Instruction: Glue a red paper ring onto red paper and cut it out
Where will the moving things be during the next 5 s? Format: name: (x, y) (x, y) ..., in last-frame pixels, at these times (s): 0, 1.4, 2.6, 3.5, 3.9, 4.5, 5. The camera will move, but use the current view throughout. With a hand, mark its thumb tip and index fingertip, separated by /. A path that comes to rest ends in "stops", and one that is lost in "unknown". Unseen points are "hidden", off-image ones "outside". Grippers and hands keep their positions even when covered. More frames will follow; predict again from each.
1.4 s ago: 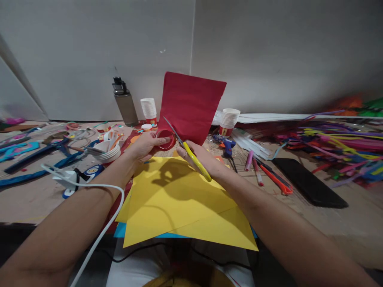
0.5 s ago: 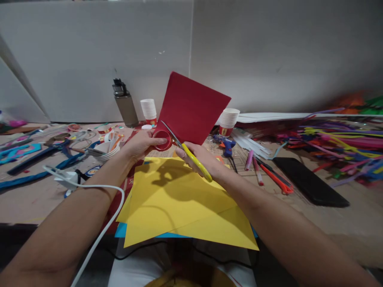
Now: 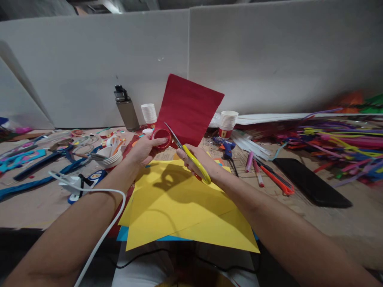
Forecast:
red paper sheet: (190, 110) (197, 118) (198, 126) (193, 139) (195, 141) stops

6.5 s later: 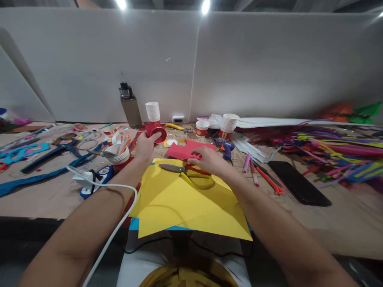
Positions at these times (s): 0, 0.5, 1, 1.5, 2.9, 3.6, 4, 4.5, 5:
yellow and red handled scissors: (186, 172) (186, 170) (199, 175) (220, 143) (207, 152) (182, 146) (174, 149) (166, 143) (160, 140)
red paper ring: (158, 134) (168, 151) (165, 145) (157, 160) (172, 144) (176, 148) (170, 141) (159, 133) (156, 128)
red paper sheet: (189, 151) (191, 151) (191, 144) (189, 188) (189, 197) stops
left hand: (161, 131)/(157, 130) (172, 152)/(168, 148) (171, 147)/(166, 143) (160, 164)/(161, 161) (176, 143)/(172, 140) (179, 145)/(184, 143) (173, 136)/(176, 136) (163, 129)/(165, 134) (158, 123)/(160, 123)
right hand: (189, 159)/(191, 153) (195, 177)/(187, 168) (215, 183)/(202, 168) (217, 157)/(217, 141) (200, 158)/(199, 147) (181, 157)/(184, 141) (174, 158)/(173, 145) (187, 157)/(187, 153) (183, 170)/(182, 158)

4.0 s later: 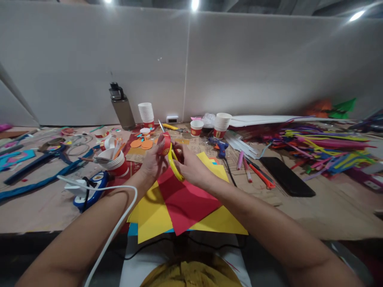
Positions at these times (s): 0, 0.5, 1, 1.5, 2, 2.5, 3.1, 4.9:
yellow and red handled scissors: (170, 151) (162, 146) (155, 143) (152, 141) (152, 142) (152, 141) (171, 153) (213, 138)
red paper ring: (165, 143) (154, 137) (151, 131) (148, 128) (149, 130) (149, 130) (169, 140) (177, 144)
red paper sheet: (187, 201) (187, 201) (187, 201) (187, 201) (185, 180) (183, 186) (186, 188) (186, 188)
stack of yellow and blue paper sheets: (187, 201) (187, 201) (187, 200) (187, 200) (184, 184) (184, 184) (188, 187) (188, 187)
left hand: (169, 139)/(172, 138) (158, 132)/(160, 137) (152, 126)/(154, 126) (149, 124)/(149, 126) (150, 127)/(149, 124) (152, 126)/(152, 126) (174, 137)/(171, 138) (182, 145)/(177, 141)
right hand: (170, 161)/(169, 148) (183, 158)/(183, 154) (180, 171)/(178, 159) (181, 168)/(180, 163) (181, 159)/(179, 151) (176, 181)/(173, 166) (174, 165)/(172, 150) (201, 139)/(203, 132)

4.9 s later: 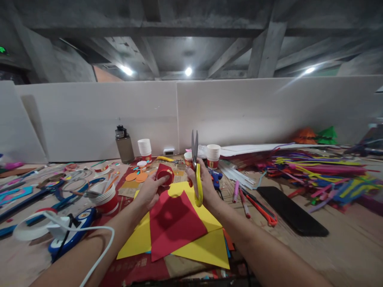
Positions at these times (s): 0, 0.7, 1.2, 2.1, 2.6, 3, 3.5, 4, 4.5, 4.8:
yellow and red handled scissors: (197, 168) (182, 177) (179, 181) (176, 185) stops
red paper ring: (166, 175) (158, 171) (158, 170) (159, 174) stops
left hand: (170, 175)/(166, 172) (162, 167)/(159, 164) (161, 165)/(157, 163) (162, 169)/(159, 167) (162, 169)/(160, 167) stops
right hand: (185, 169)/(187, 162) (172, 182)/(174, 177) (168, 186)/(170, 179) (167, 186)/(168, 185) (166, 187)/(169, 185) (166, 187)/(169, 186) (167, 187)/(170, 187) stops

